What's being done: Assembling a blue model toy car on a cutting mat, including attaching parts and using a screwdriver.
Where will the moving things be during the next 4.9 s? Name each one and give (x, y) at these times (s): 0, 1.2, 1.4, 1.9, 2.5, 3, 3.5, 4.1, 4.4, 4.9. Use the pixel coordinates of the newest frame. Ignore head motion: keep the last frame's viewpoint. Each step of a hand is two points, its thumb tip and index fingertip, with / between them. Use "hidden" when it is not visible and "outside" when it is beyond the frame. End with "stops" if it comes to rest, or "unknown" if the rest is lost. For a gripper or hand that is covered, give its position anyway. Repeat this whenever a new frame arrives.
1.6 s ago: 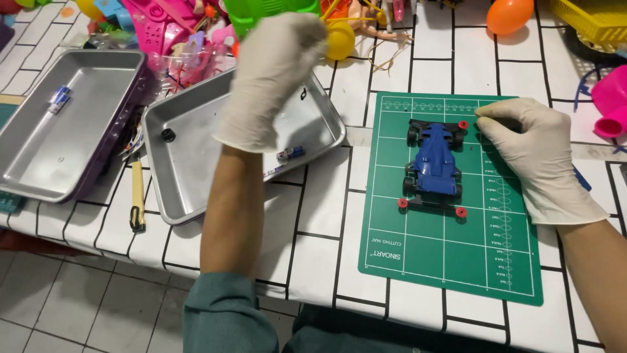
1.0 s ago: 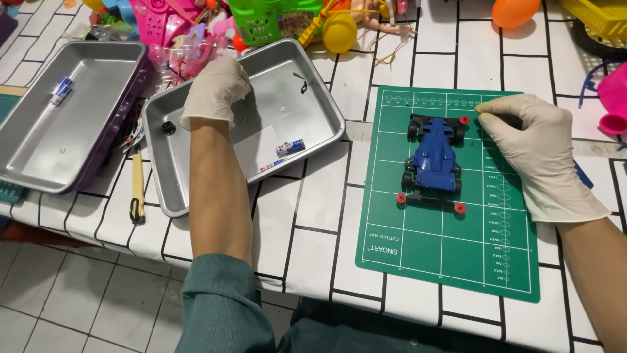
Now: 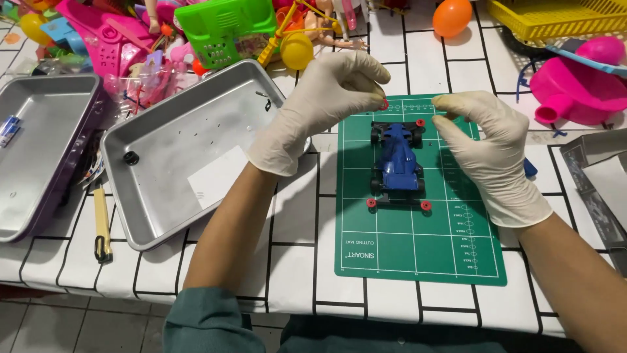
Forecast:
small red guide roller: (384, 103) (390, 117) (374, 116) (372, 121) stops
blue-handled screwdriver: (528, 167) (528, 167) (528, 167) (528, 167) (528, 167) (528, 167) (528, 167) (528, 167) (528, 167) (509, 142)
left hand: (383, 104)/(385, 84) (369, 85)/(384, 75) (362, 93)/(362, 81) (369, 106)/(364, 92) (369, 116)/(363, 91) (353, 102)/(351, 82) (213, 119)/(214, 113) (218, 119)/(219, 113) (291, 96)/(297, 84) (395, 154)/(398, 123)
right hand: (436, 111)/(439, 101) (389, 122)/(389, 107) (375, 123)/(371, 107) (374, 124)/(369, 110) (376, 124)/(370, 113) (379, 115)/(374, 111) (409, 70)/(404, 57) (413, 77)/(411, 60) (478, 115)/(471, 104) (503, 149)/(499, 129)

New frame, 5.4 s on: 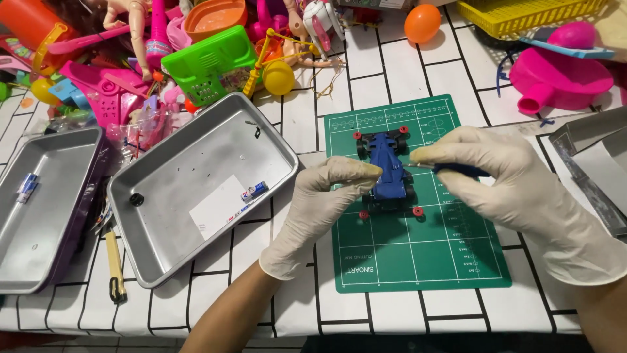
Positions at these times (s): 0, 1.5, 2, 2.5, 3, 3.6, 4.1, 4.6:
blue-handled screwdriver: (454, 170) (433, 190) (436, 191) (435, 193) (424, 187) (412, 185) (402, 170) (436, 148)
tiny metal screw: hidden hidden hidden hidden hidden (352, 187) (348, 182) (378, 173)
left hand: (372, 186)/(373, 173) (379, 185)/(376, 174) (377, 178)/(381, 173) (381, 187)/(381, 171) (394, 208)/(372, 144) (388, 196)/(370, 153) (377, 184)/(360, 148) (386, 199)/(355, 129)
right hand: (438, 171)/(413, 157) (409, 197)/(390, 181) (411, 200)/(393, 182) (411, 199)/(395, 181) (408, 199)/(398, 162) (409, 199)/(412, 171) (408, 182)/(409, 146) (434, 158)/(445, 124)

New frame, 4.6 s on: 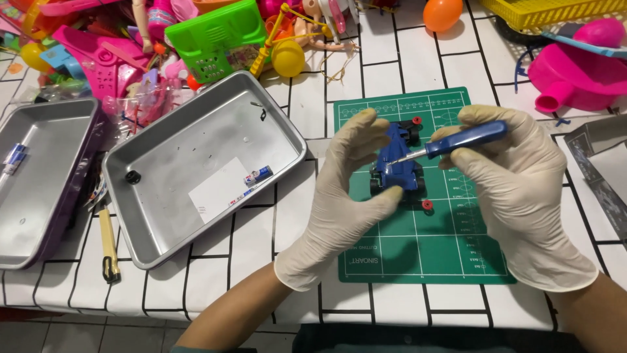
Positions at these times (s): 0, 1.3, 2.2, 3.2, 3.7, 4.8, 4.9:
blue-handled screwdriver: (456, 141) (447, 178) (445, 185) (439, 195) (437, 199) (441, 201) (442, 199)
tiny metal screw: (391, 164) (426, 203) hidden hidden hidden hidden hidden
left hand: (401, 191)/(373, 116) (414, 215)/(423, 171) (437, 221)/(427, 197) (432, 213)/(421, 200) (432, 211)/(430, 188) (429, 214)/(424, 191) (427, 213)/(421, 199)
right hand: (452, 151)/(466, 117) (448, 193)/(437, 159) (453, 196)/(441, 162) (451, 196)/(434, 179) (445, 199)/(436, 182) (454, 207)/(436, 182) (454, 205)/(438, 180)

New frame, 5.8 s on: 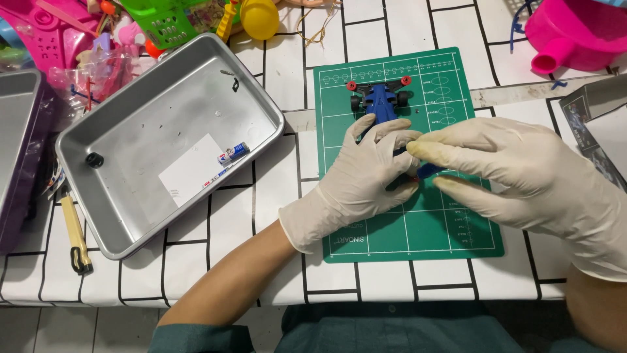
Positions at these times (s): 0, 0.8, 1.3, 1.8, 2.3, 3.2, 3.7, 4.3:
blue-handled screwdriver: (428, 169) (428, 170) (435, 164) (444, 155) (439, 157) (430, 165) (433, 165) (486, 132)
left hand: (414, 184)/(413, 164) (414, 182)/(416, 158) (415, 182)/(406, 170) (416, 183)/(410, 172) (416, 184)/(410, 172) (416, 182)/(409, 170) (416, 183)/(409, 170) (412, 161)/(400, 128)
right hand: (439, 179)/(416, 146) (432, 185)/(412, 152) (429, 170)/(421, 138) (434, 163)/(432, 124) (427, 164)/(425, 130) (435, 163)/(417, 140) (436, 172)/(425, 142) (484, 137)/(475, 110)

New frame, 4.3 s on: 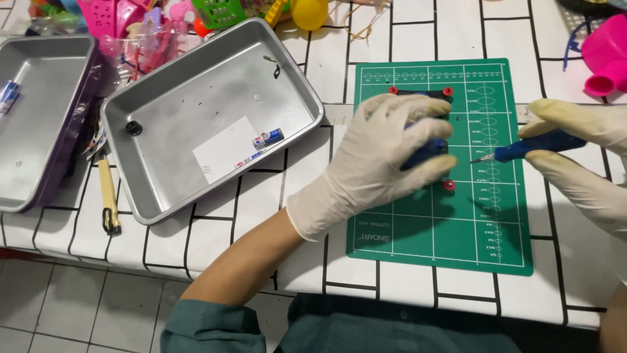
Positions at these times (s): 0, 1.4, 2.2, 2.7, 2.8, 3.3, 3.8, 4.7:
blue-handled screwdriver: (531, 147) (533, 134) (480, 160) (479, 161) (478, 161) (484, 150) (487, 147) (447, 156)
tiny metal screw: hidden hidden (407, 167) (408, 166) (408, 166) (418, 150) (408, 161) (394, 177)
left hand: (457, 165)/(448, 131) (343, 116)/(347, 111) (406, 180)/(411, 151) (408, 177)/(414, 150) (409, 178)/(411, 152) (417, 159)/(414, 136) (413, 135)/(422, 125) (373, 157)/(377, 149)
right hand: (529, 152)/(523, 124) (545, 137)/(557, 92) (492, 169)/(499, 144) (488, 167)/(501, 147) (485, 171)/(502, 144) (494, 157)/(506, 133) (493, 152)/(511, 129) (455, 159)/(467, 130)

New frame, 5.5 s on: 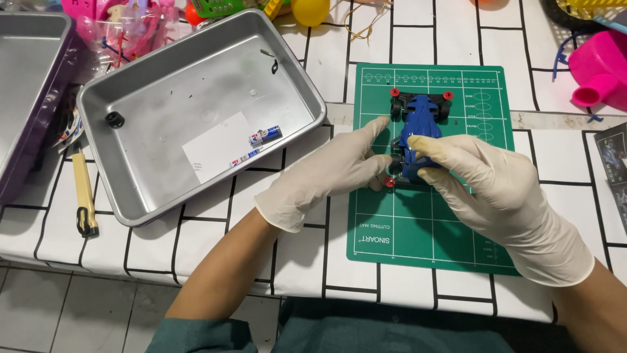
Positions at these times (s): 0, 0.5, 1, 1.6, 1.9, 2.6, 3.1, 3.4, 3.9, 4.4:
blue-handled screwdriver: (419, 165) (417, 167) (415, 167) (413, 170) (408, 172) (404, 176) (401, 179) stops
left hand: (390, 160)/(389, 120) (382, 185)/(389, 171) (386, 187)/(393, 184) stops
right hand: (422, 170)/(418, 141) (418, 172)/(413, 145) (416, 171)/(412, 145) (423, 171)/(412, 145) (419, 166)/(410, 149) (416, 165)/(405, 158) (411, 171)/(405, 163) (405, 171)/(402, 165) (408, 172)/(400, 166) (408, 178)/(404, 169)

